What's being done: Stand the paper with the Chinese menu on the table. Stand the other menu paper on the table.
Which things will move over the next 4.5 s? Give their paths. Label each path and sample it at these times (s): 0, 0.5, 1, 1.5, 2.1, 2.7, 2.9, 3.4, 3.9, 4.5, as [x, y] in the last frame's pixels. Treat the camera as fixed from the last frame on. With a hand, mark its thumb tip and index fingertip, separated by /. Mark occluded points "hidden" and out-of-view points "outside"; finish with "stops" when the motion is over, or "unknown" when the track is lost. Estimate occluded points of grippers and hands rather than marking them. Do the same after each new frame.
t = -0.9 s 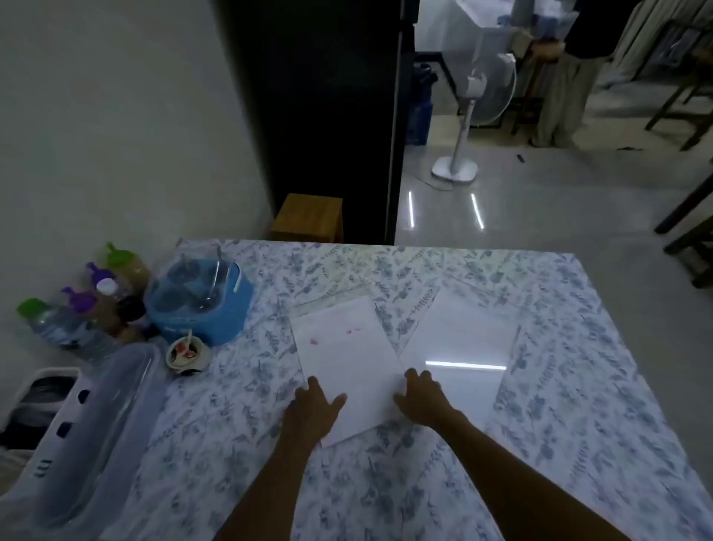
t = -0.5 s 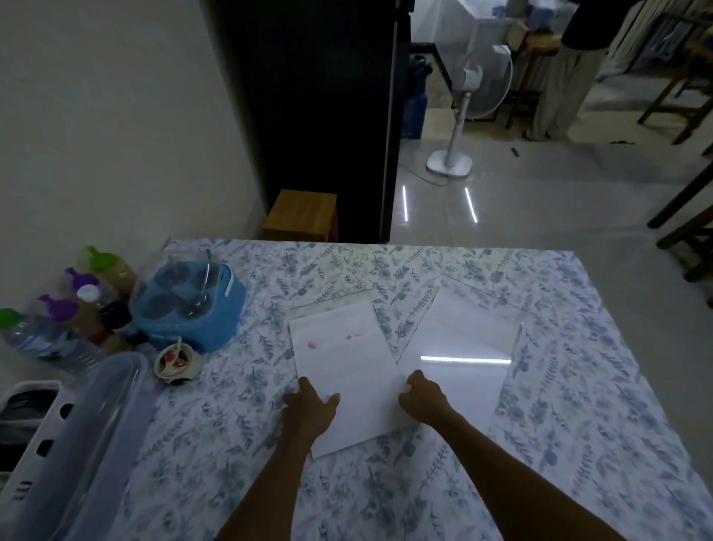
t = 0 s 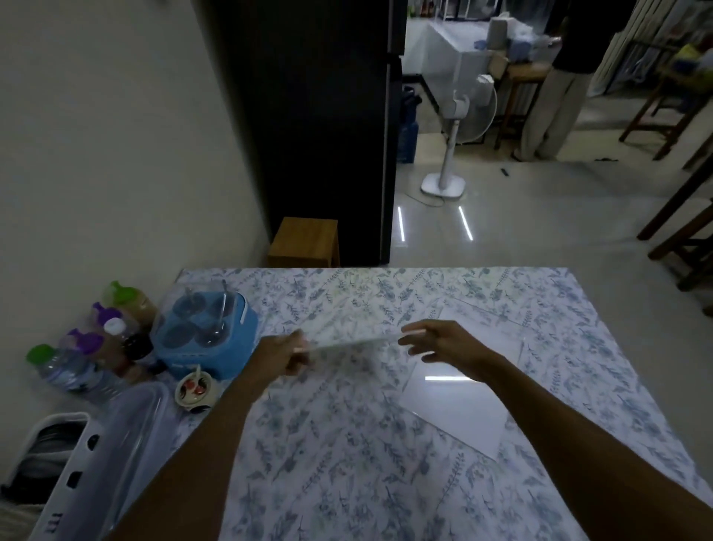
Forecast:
Chinese food menu in clear stand: [352, 347] [340, 296] [340, 291] stops
Thai food menu in clear stand: [462, 385] [462, 385] [462, 385] [462, 385] [462, 383] [474, 310] [467, 297] stops
left hand: [301, 333]/[306, 351] [306, 292]/[298, 293] [303, 289]/[298, 292] [368, 374]/[358, 374] [437, 398]/[413, 380] [453, 261]/[433, 296] [458, 267]/[433, 276] [440, 252]/[426, 257] [440, 254]/[415, 254] [431, 295]/[405, 284]
right hand: [416, 336]/[404, 333] [388, 288]/[390, 283] [382, 299]/[387, 292] [489, 386]/[509, 380] [515, 412]/[521, 399] [528, 311]/[518, 313] [524, 292]/[516, 295] [513, 271]/[509, 277] [511, 282]/[514, 301] [498, 308]/[520, 296]

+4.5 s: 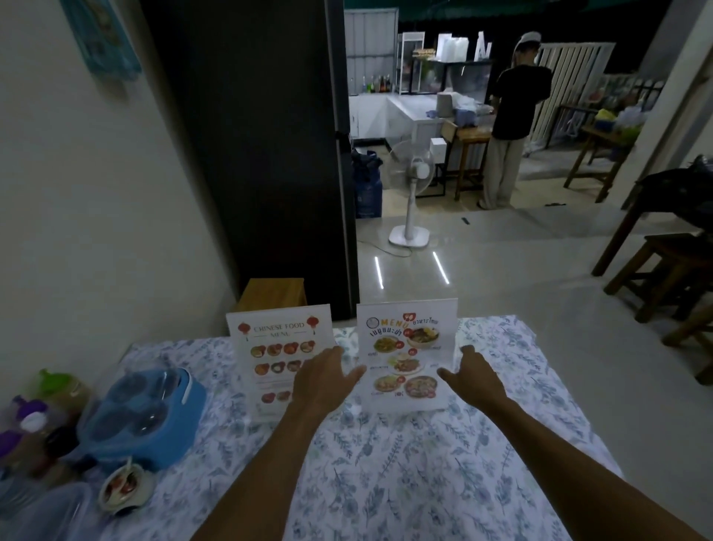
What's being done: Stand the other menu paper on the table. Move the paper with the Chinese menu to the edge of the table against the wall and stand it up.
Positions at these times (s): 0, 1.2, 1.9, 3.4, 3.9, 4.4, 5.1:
Chinese food menu in clear stand: [283, 363] [283, 363] [283, 363] [283, 363] [285, 359] [246, 311] [138, 316]
Thai food menu in clear stand: [407, 355] [457, 327] [507, 293] [499, 295] [499, 295] [499, 295] hidden
left hand: [365, 363]/[343, 352] [421, 338]/[422, 325] [472, 306]/[467, 299] [303, 366]/[296, 374] [258, 355]/[238, 340] [216, 300]/[201, 296] [101, 308]/[88, 303]
right hand: [435, 370]/[458, 354] [490, 354]/[495, 358] [537, 320]/[540, 324] [333, 380]/[352, 362] [323, 357]/[328, 347] [287, 314]/[284, 310] [179, 314]/[177, 314]

